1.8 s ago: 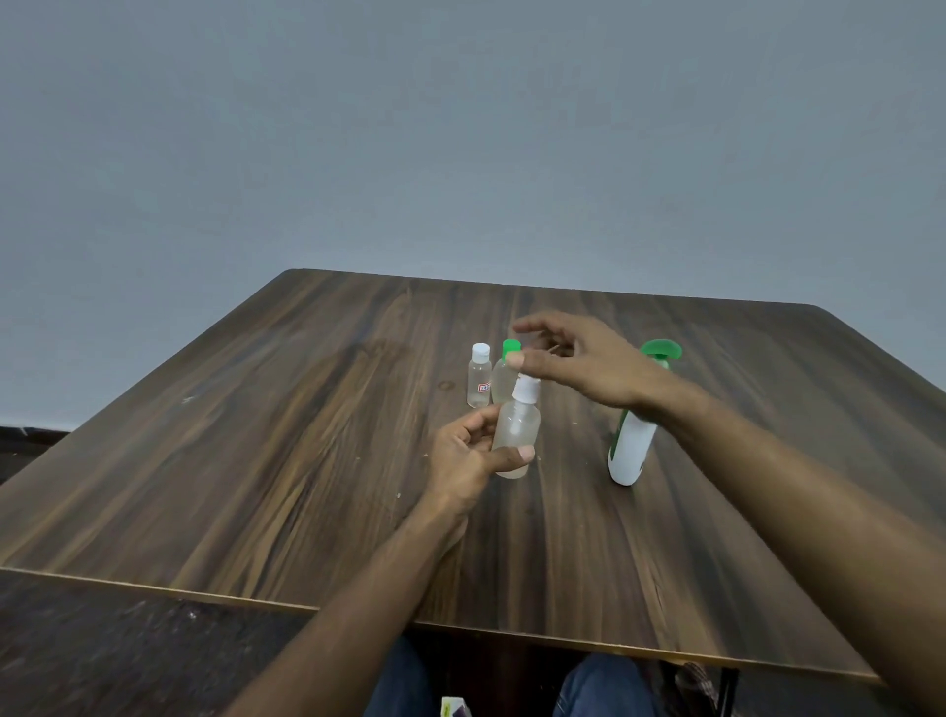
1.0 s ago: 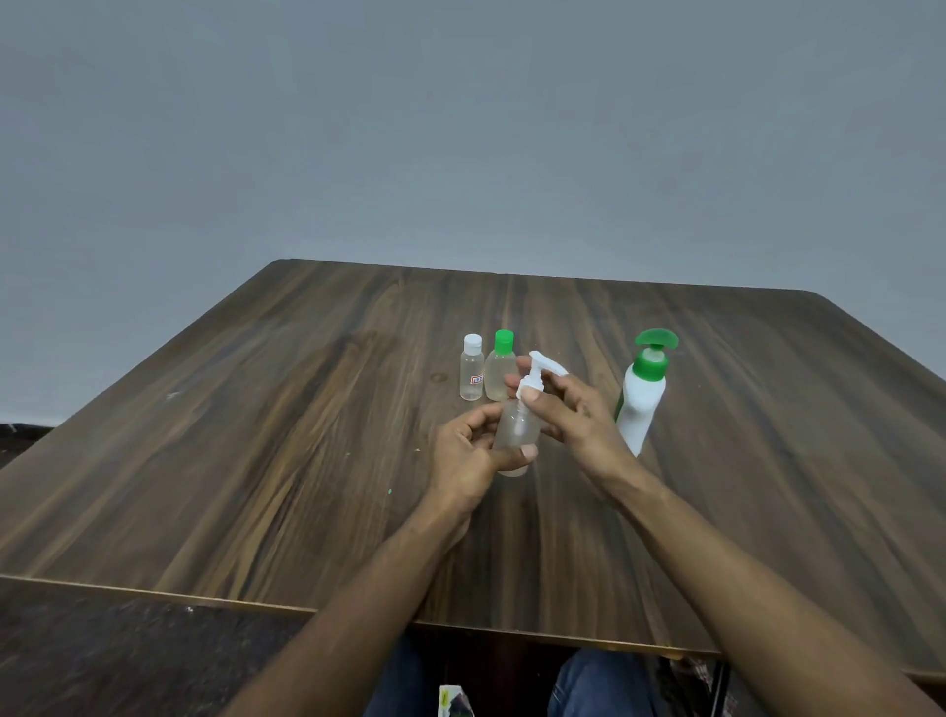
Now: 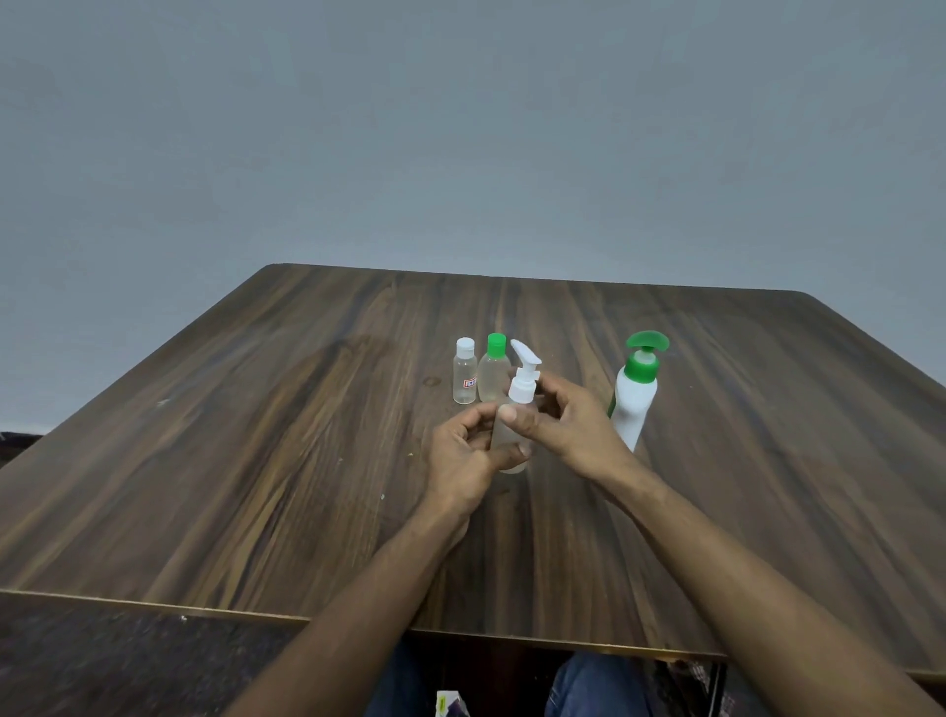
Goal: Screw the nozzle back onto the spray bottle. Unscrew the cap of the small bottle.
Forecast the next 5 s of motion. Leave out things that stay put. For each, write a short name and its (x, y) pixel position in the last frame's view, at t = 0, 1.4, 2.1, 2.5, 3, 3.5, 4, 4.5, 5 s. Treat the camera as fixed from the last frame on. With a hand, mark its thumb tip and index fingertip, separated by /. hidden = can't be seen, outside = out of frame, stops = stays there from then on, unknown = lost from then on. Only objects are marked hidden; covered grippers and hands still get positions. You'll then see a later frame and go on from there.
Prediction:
clear pump bottle: (513, 436) (517, 436) (524, 428) (528, 432) (525, 436) (520, 442) (548, 381) (536, 387) (539, 381)
white pump nozzle: (526, 370) (519, 370) (526, 360) (529, 369) (528, 371) (518, 379) (557, 338) (541, 345) (541, 343)
small white cap: (466, 346) (466, 346) (466, 346) (466, 346) (466, 346) (466, 346) (466, 346) (466, 347) (473, 364)
left hand: (528, 449)/(518, 406) (518, 390)/(527, 387) (534, 391)/(519, 372) (525, 389)/(530, 361) (525, 387)/(532, 366) (533, 401)/(538, 390) (450, 387)/(442, 364) (479, 383)/(461, 358) (476, 398)/(460, 376)
right hand: (496, 412)/(501, 385) (498, 434)/(509, 413) (502, 427)/(513, 407) (507, 427)/(522, 415) (508, 433)/(512, 410) (498, 445)/(505, 423) (530, 378)/(548, 364) (523, 391)/(542, 366) (514, 432)/(529, 397)

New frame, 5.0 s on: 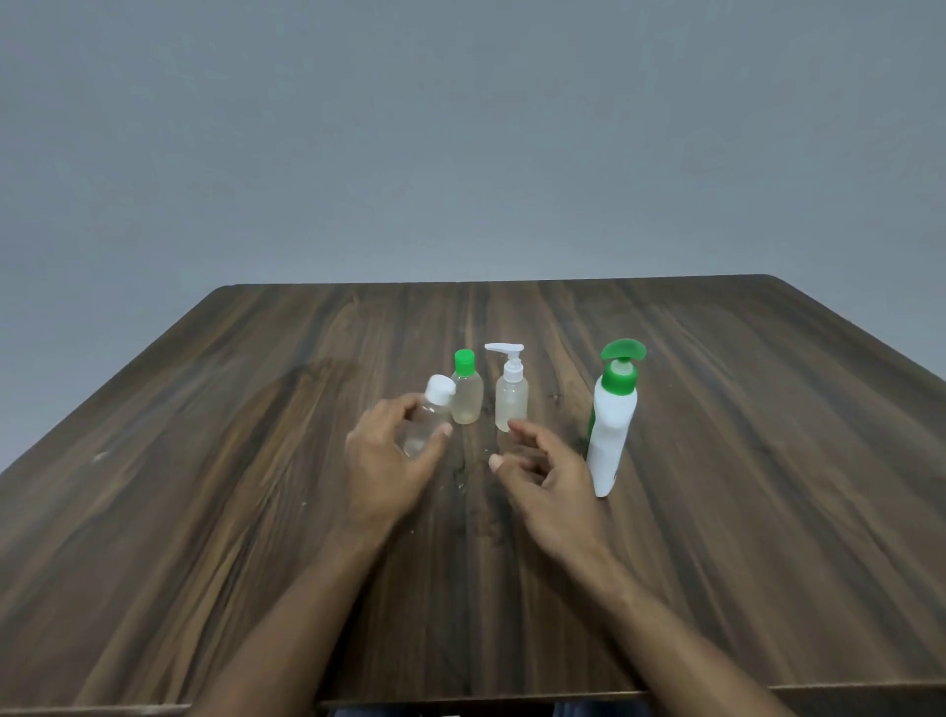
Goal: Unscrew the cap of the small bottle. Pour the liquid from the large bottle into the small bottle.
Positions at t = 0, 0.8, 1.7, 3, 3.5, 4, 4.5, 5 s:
small clear bottle: (427, 424) (483, 519) (493, 514) (594, 413) (605, 403) (606, 401) (602, 402) (602, 411)
small white cap: (440, 389) (520, 469) (532, 476) (574, 538) stops
left hand: (446, 426)/(428, 402) (509, 500)/(502, 452) (502, 496)/(506, 451) (597, 420)/(589, 382) (606, 404)/(598, 376) (601, 402)/(601, 375) (601, 407)/(603, 376) (599, 417)/(598, 384)
right hand: (491, 458)/(503, 418) (516, 461)/(507, 429) (538, 481)/(511, 458) (582, 309)/(577, 355) (594, 351)/(586, 370) (605, 357)/(587, 380) (594, 354)/(582, 377) (589, 357)/(581, 379)

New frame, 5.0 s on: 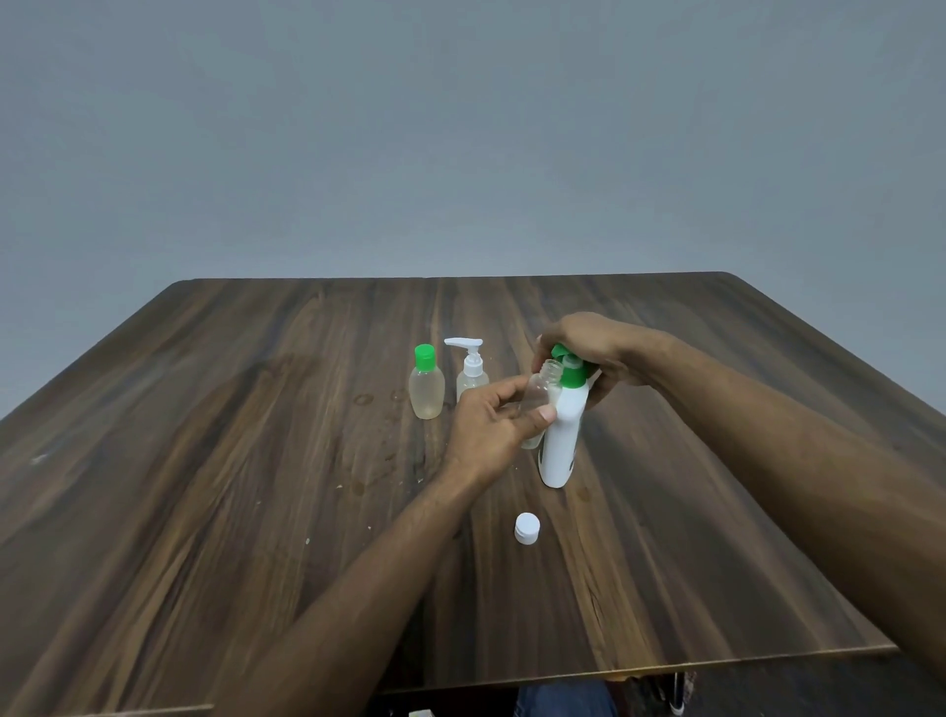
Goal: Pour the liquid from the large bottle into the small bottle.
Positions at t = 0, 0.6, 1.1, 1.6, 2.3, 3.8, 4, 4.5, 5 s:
right hand: (544, 351)/(538, 373) (545, 351)/(537, 372) (533, 342)/(535, 370) (533, 342)/(536, 370) (547, 353)/(537, 376) (541, 346)/(538, 375) (526, 331)/(537, 369) stops

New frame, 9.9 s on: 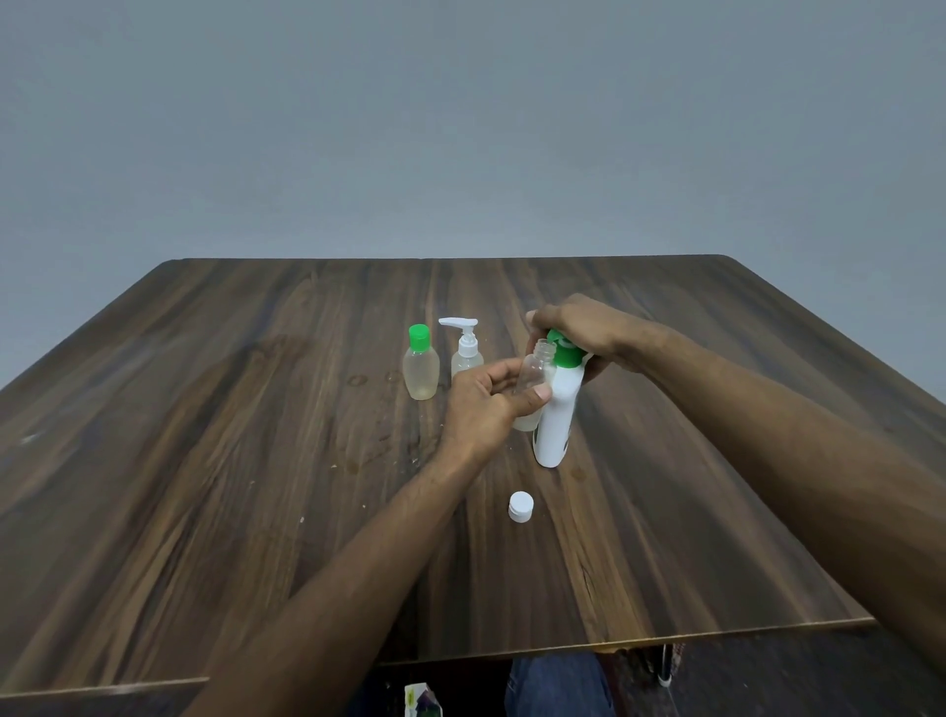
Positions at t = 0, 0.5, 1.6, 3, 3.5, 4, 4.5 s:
right hand: (528, 318)/(533, 351) (532, 320)/(534, 353) (514, 302)/(530, 341) (515, 306)/(532, 343) (510, 305)/(531, 345) stops

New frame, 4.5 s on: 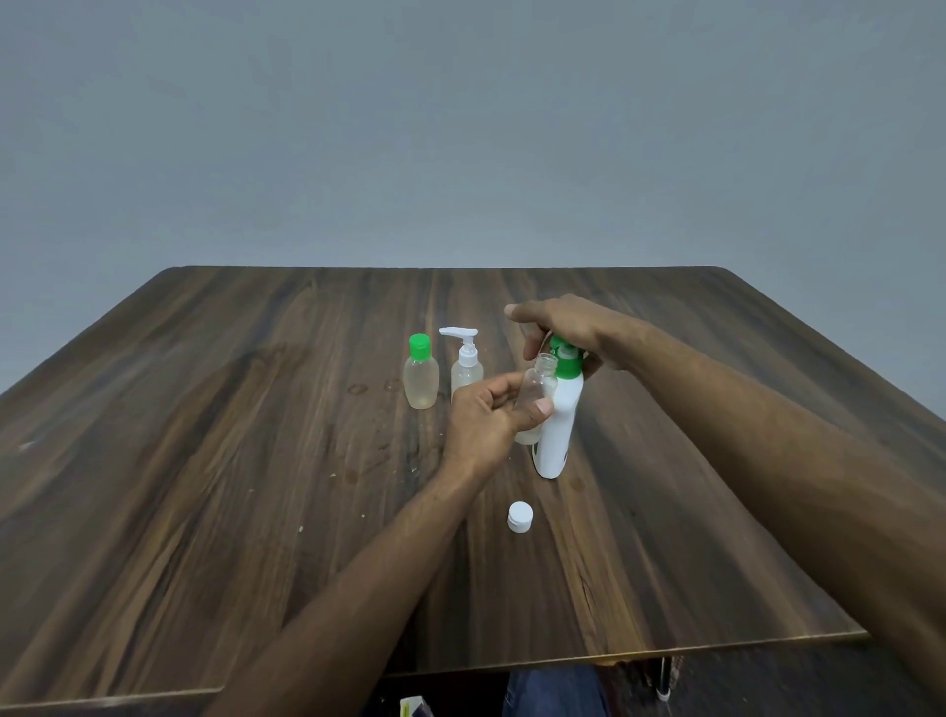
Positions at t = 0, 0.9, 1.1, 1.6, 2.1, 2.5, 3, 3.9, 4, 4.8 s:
right hand: (507, 309)/(529, 352) (514, 320)/(529, 354) (505, 311)/(530, 349) (507, 313)/(528, 348) (510, 318)/(527, 351) (520, 326)/(527, 354) (519, 328)/(527, 355) (501, 318)/(525, 359) (497, 314)/(527, 354) (512, 326)/(527, 355)

